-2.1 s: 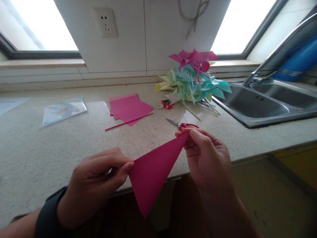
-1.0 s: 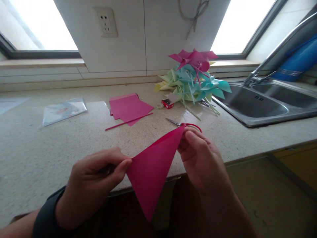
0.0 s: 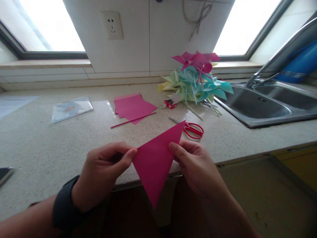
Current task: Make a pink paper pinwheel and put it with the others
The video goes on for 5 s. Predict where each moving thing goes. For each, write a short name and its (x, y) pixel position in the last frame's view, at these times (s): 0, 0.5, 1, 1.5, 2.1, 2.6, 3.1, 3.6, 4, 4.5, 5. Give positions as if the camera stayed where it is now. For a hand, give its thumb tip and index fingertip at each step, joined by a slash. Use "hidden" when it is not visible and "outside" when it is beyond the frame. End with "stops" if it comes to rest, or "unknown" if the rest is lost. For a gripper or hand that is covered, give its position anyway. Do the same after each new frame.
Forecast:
folded pink paper triangle: (157, 160) (157, 157) (152, 148) (150, 141) (147, 141) (147, 140) (146, 138) (146, 139) (145, 139) (148, 151) (147, 153)
left hand: (135, 152)/(137, 158) (132, 147)/(135, 152) (130, 140)/(131, 147) (127, 135)/(129, 142) (125, 133)/(128, 140) (125, 133)/(127, 141) (124, 132)/(127, 139) (125, 132)/(128, 137) (125, 132)/(127, 139) (133, 138)/(134, 145) (134, 143)/(134, 150)
right hand: (168, 144)/(164, 148) (165, 149)/(160, 163) (154, 155)/(155, 171) (153, 157)/(155, 174) (152, 171)/(152, 187) (151, 182)/(151, 186) (154, 177)/(155, 186) (157, 176)/(155, 185) (159, 174)/(158, 184) (171, 167)/(172, 177) (151, 162)/(149, 157)

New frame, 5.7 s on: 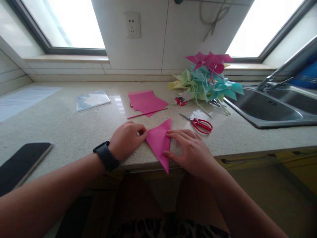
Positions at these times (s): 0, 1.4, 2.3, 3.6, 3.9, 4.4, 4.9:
folded pink paper triangle: (160, 140) (154, 134) (157, 133) (167, 135) stops
left hand: (148, 132)/(146, 138) (142, 125)/(142, 130) (148, 127)/(148, 120) (146, 159)/(154, 142) (157, 165)/(156, 140) (171, 164)/(168, 145) (147, 163)/(144, 146)
right hand: (164, 152)/(166, 135) (165, 164)/(160, 127) (168, 164)/(155, 147) (192, 162)/(184, 143) stops

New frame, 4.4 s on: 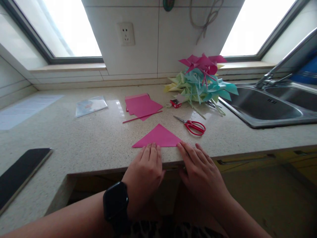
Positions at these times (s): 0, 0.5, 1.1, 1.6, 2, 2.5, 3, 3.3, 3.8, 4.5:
folded pink paper triangle: (159, 137) (159, 138) (168, 158) (164, 150) (164, 149) (162, 147) (160, 148) (163, 148) (164, 148) (156, 141)
left hand: (163, 166)/(160, 147) (140, 165)/(137, 150) (143, 164)/(146, 166) (142, 146)/(142, 143) (146, 155)/(150, 140) (153, 168)/(158, 147) (152, 167)/(158, 147) (147, 167)/(158, 148) (142, 166)/(153, 148) (131, 165)/(137, 150)
right hand: (184, 163)/(178, 145) (184, 163)/(178, 144) (201, 161)/(198, 157) (184, 137)/(185, 134) (178, 136)/(178, 134) (158, 156)/(154, 142) (149, 165)/(154, 141) (162, 158)/(167, 137) (178, 149)/(180, 134) (180, 149)/(182, 134)

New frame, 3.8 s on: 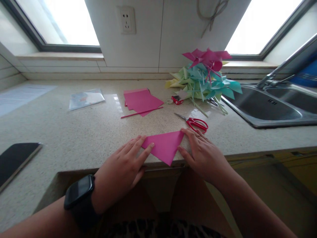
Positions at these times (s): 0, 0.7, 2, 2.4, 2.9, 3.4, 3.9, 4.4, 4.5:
folded pink paper triangle: (164, 145) (156, 138) (152, 135) (151, 135) (151, 136) (154, 140) (162, 149) (163, 155) (163, 155)
left hand: (141, 164)/(153, 146) (128, 162)/(136, 147) (140, 164)/(147, 151) (142, 163)/(139, 156) (137, 163)/(127, 159) (129, 164)/(127, 164) (140, 180)/(142, 190) (147, 132)/(150, 137) (155, 132)/(155, 141)
right hand: (179, 147)/(182, 131) (182, 148)/(184, 132) (143, 172)/(147, 147) (144, 170)/(152, 148) (170, 158)/(173, 144) (174, 153)/(180, 140) (168, 165)/(161, 162) (178, 160)/(170, 157) (177, 161)/(169, 157)

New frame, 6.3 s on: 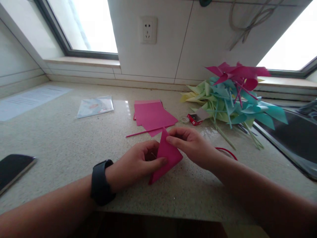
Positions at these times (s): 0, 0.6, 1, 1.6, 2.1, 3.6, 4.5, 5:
folded pink paper triangle: (166, 157) (160, 144) (159, 144) (159, 151) (158, 156) (161, 155) (166, 147) (168, 144)
left hand: (170, 160)/(171, 155) (165, 148)/(168, 145) (165, 149)/(167, 144) (159, 140)/(161, 142) (154, 139)/(153, 140) (150, 136)/(151, 137) (148, 134)/(146, 136) (146, 133)/(145, 135)
right hand: (166, 138)/(165, 144) (174, 143)/(174, 144) (171, 145)/(175, 149) (170, 150)/(173, 148) (170, 153)/(172, 153) (172, 150)/(170, 149) (177, 138)/(178, 135) (178, 136)/(178, 140)

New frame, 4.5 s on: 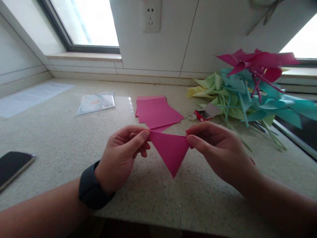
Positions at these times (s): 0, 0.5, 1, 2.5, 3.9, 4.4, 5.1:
folded pink paper triangle: (171, 149) (174, 145) (178, 149) (172, 144) (164, 133) (162, 131) (172, 173)
left hand: (151, 132)/(149, 135) (148, 132)/(147, 134) (151, 135)/(150, 137) (158, 138)/(156, 147) (152, 132)/(150, 135) (151, 130)/(149, 135) (166, 173)/(173, 163)
right hand: (184, 138)/(186, 135) (186, 136)/(185, 140) (188, 133)/(192, 144) (177, 140)/(178, 150) (177, 136)/(185, 150) (179, 135)/(186, 146) (195, 158)/(205, 166)

